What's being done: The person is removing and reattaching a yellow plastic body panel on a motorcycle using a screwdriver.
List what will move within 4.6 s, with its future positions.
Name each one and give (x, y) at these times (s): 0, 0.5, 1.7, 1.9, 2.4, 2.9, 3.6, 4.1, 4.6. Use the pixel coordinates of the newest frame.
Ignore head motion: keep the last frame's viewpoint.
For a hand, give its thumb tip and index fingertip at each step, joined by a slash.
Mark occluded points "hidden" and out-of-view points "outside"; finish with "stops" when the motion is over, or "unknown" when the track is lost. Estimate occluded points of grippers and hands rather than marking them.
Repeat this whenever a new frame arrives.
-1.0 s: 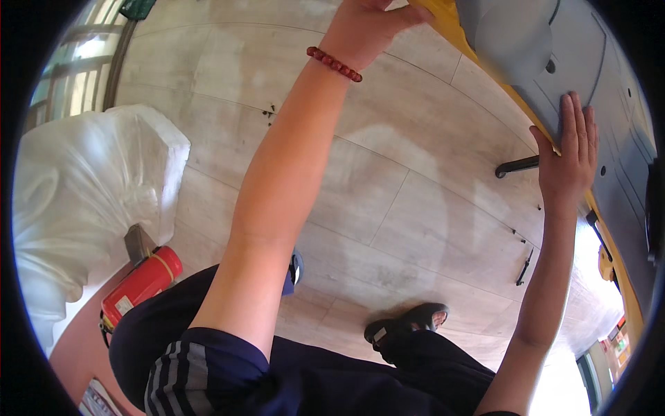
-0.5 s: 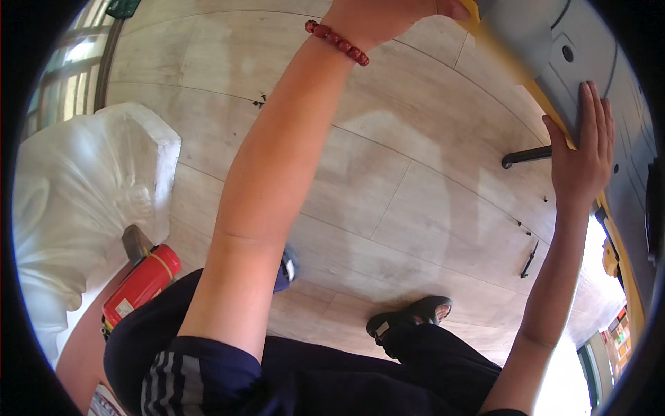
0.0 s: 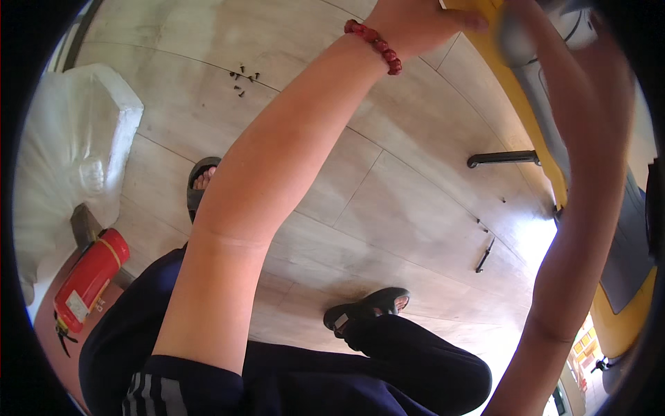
black screwdriver-like tool with metal tip: (485, 255) (485, 255) (485, 255) (485, 255) (485, 255) (485, 255) (472, 244) (493, 251) (484, 233)
left hand: (478, 25)/outside (486, 21)/outside (485, 31)/outside (472, 29)/outside (459, 17)/outside (464, 27)/outside outside outside (478, 96)/(469, 89)

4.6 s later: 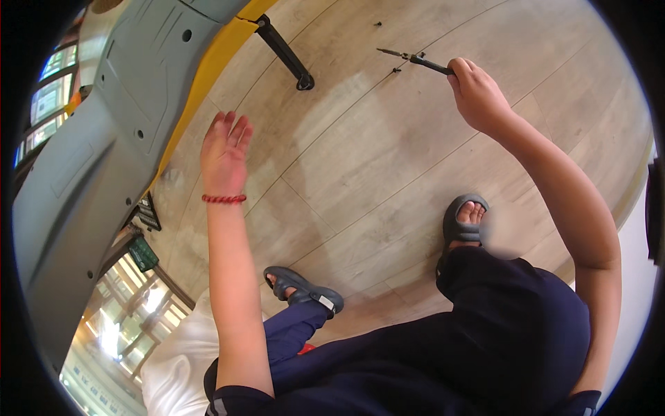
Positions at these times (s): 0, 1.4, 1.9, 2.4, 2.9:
black screwdriver-like tool with metal tip: (421, 61) (459, 55) stops
left hand: (212, 126)/(221, 116) (228, 47)/outside (230, 46)/outside (224, 52)/(186, 14) (207, 73)/(190, 30)
right hand: (451, 74)/(455, 73) (243, 41)/(243, 44) (242, 33)/(240, 47) (246, 32)/(245, 47) (245, 40)/(251, 53)

